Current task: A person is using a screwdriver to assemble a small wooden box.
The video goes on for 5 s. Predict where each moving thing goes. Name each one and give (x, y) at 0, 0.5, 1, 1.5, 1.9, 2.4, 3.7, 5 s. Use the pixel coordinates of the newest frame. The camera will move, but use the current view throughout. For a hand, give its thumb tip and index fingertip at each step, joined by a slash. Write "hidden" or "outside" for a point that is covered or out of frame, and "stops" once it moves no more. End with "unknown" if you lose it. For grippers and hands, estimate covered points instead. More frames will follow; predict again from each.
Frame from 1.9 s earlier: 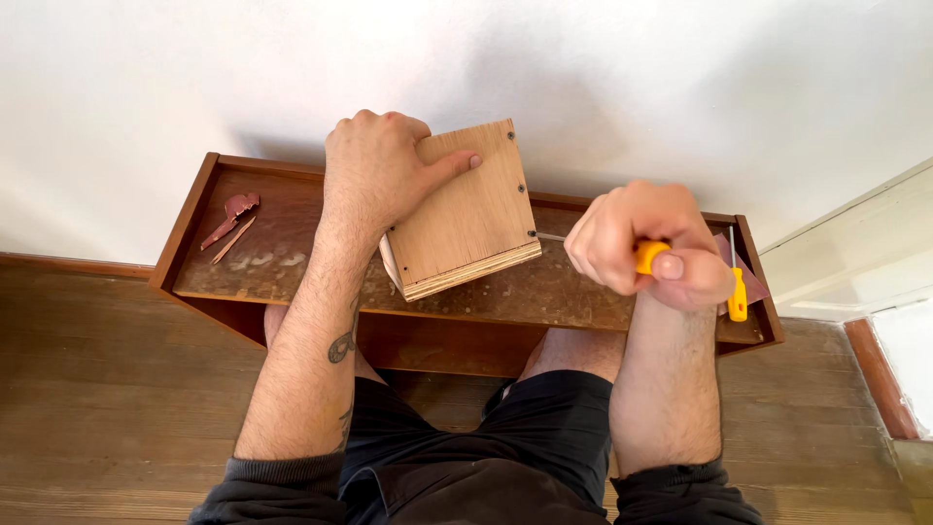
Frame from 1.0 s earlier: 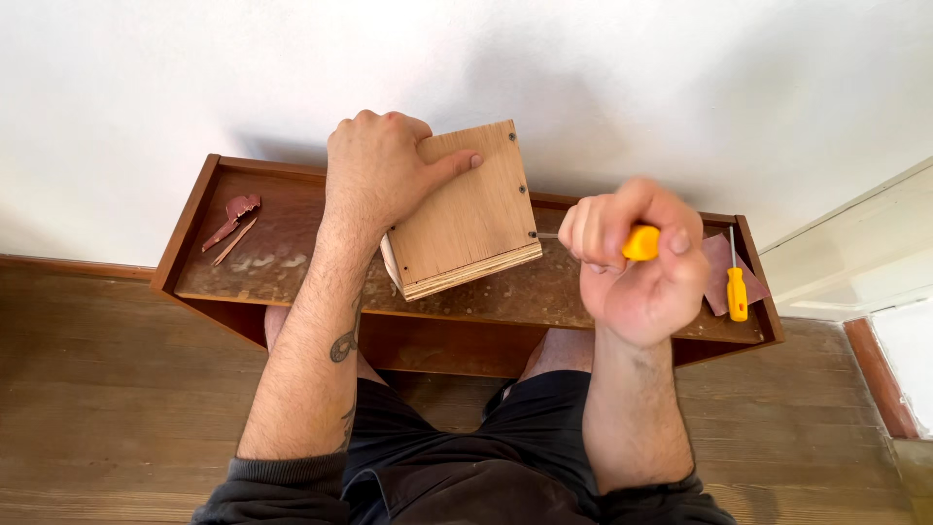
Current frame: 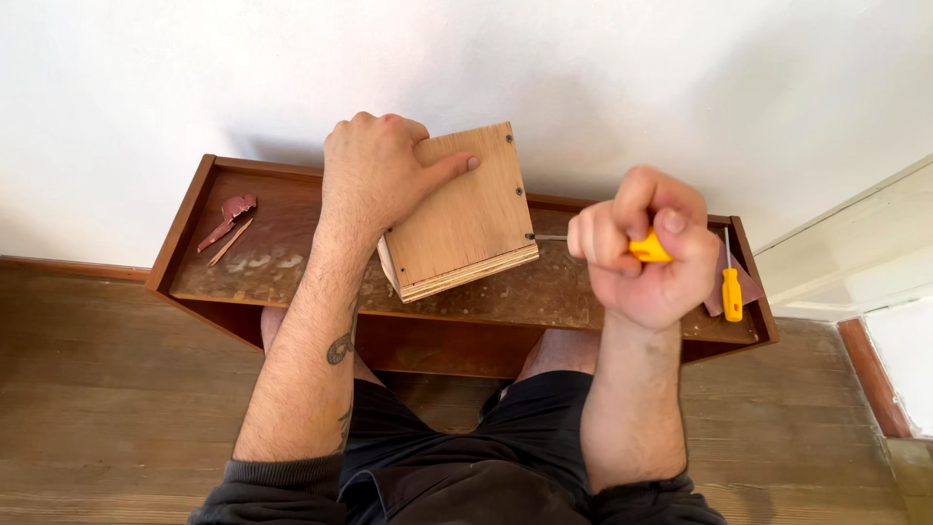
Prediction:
yellow-handled screwdriver: (612, 244) (614, 257) (621, 232) (612, 248) (608, 228) (607, 244) (664, 263) (572, 281)
left hand: (473, 156)/(400, 177) (473, 154)/(416, 161) (474, 154)/(418, 162) (474, 154)/(418, 161) (475, 157)/(418, 164) (476, 158)/(420, 164) (478, 163)/(405, 182) (484, 163)/(428, 157)
right hand: (664, 207)/(643, 225) (730, 250)/(646, 261) (672, 240)/(649, 231) (689, 218)/(624, 251) (700, 214)/(631, 216) (692, 260)/(644, 227) (762, 317)/(721, 248) (535, 263)/(538, 258)

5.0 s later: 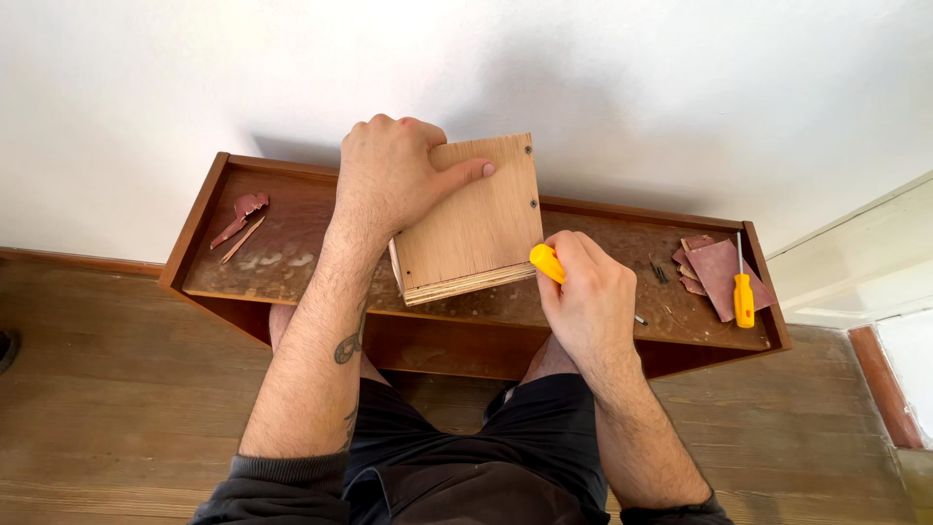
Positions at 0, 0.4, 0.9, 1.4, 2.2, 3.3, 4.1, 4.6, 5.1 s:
yellow-handled screwdriver: (580, 283) (584, 284) (594, 276) (588, 276) (590, 281) (593, 280) (586, 285) (594, 283) (613, 296)
right hand: (544, 264)/(546, 259) (547, 264)/(547, 261) (536, 265)/(553, 260) (539, 261)/(545, 259) (541, 259)/(545, 261) (539, 258)/(552, 262) (543, 255)/(549, 262) (557, 260)/(545, 260) (569, 258)/(556, 254)

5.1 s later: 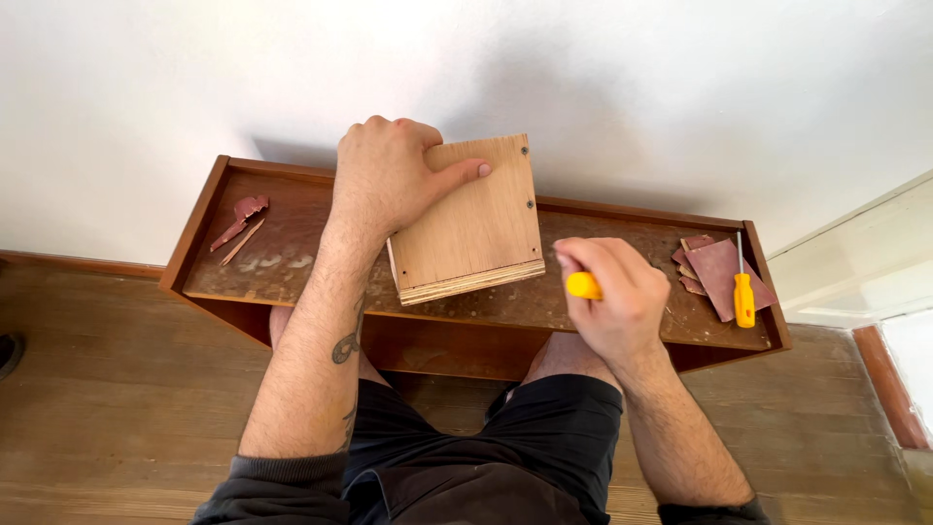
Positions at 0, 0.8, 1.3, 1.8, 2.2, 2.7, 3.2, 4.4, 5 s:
yellow-handled screwdriver: (609, 293) (722, 305) (727, 304) (648, 266) (627, 256) (596, 249) (608, 206) (588, 260) (607, 217)
left hand: (484, 165)/(433, 160) (483, 163)/(409, 181) (483, 168)/(411, 182) (486, 167)/(420, 184) (486, 171)/(435, 165) (486, 173)/(436, 165) (492, 169)/(411, 184) stops
right hand: (565, 256)/(551, 252) (685, 280)/(685, 266) (711, 284)/(699, 278) (685, 301)/(707, 268) (655, 276)/(675, 256) (577, 254)/(636, 229) (616, 213)/(636, 165) (618, 263)/(639, 216) (649, 219)/(643, 225)

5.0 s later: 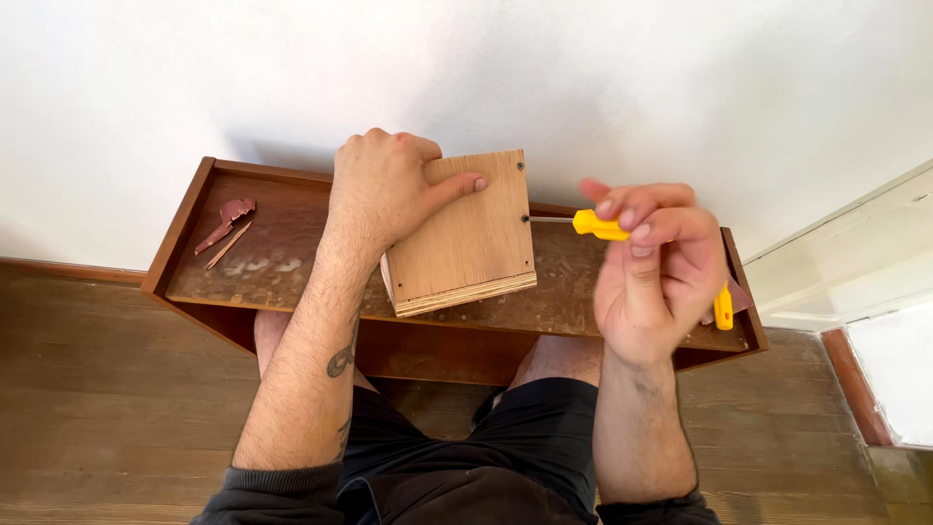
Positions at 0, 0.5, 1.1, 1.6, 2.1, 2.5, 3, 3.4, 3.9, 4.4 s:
yellow-handled screwdriver: (601, 223) (635, 222) (598, 245) (613, 227) (603, 237) (622, 230) (614, 240) (621, 243) (603, 238) (616, 232)
left hand: (486, 177)/(408, 193) (488, 180)/(410, 194) (487, 182)/(412, 198) (483, 187)/(437, 181) stops
right hand: (641, 225)/(635, 231) (713, 233)/(691, 264) (675, 249)/(618, 245) (637, 263)/(616, 246) (692, 231)/(635, 238) (653, 281)/(632, 263) (708, 242)/(661, 224) (656, 290)/(624, 283) (686, 244)/(640, 220) (668, 271)/(651, 283)

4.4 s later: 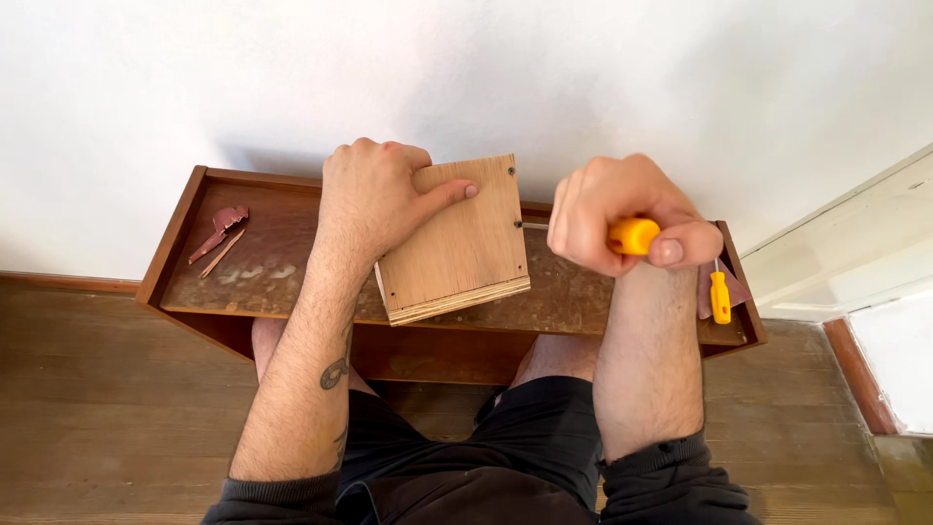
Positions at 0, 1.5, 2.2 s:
yellow-handled screwdriver: (601, 233) (572, 257) (582, 226)
right hand: (652, 273)/(639, 284) (611, 269)/(582, 251) (641, 255)/(592, 234)

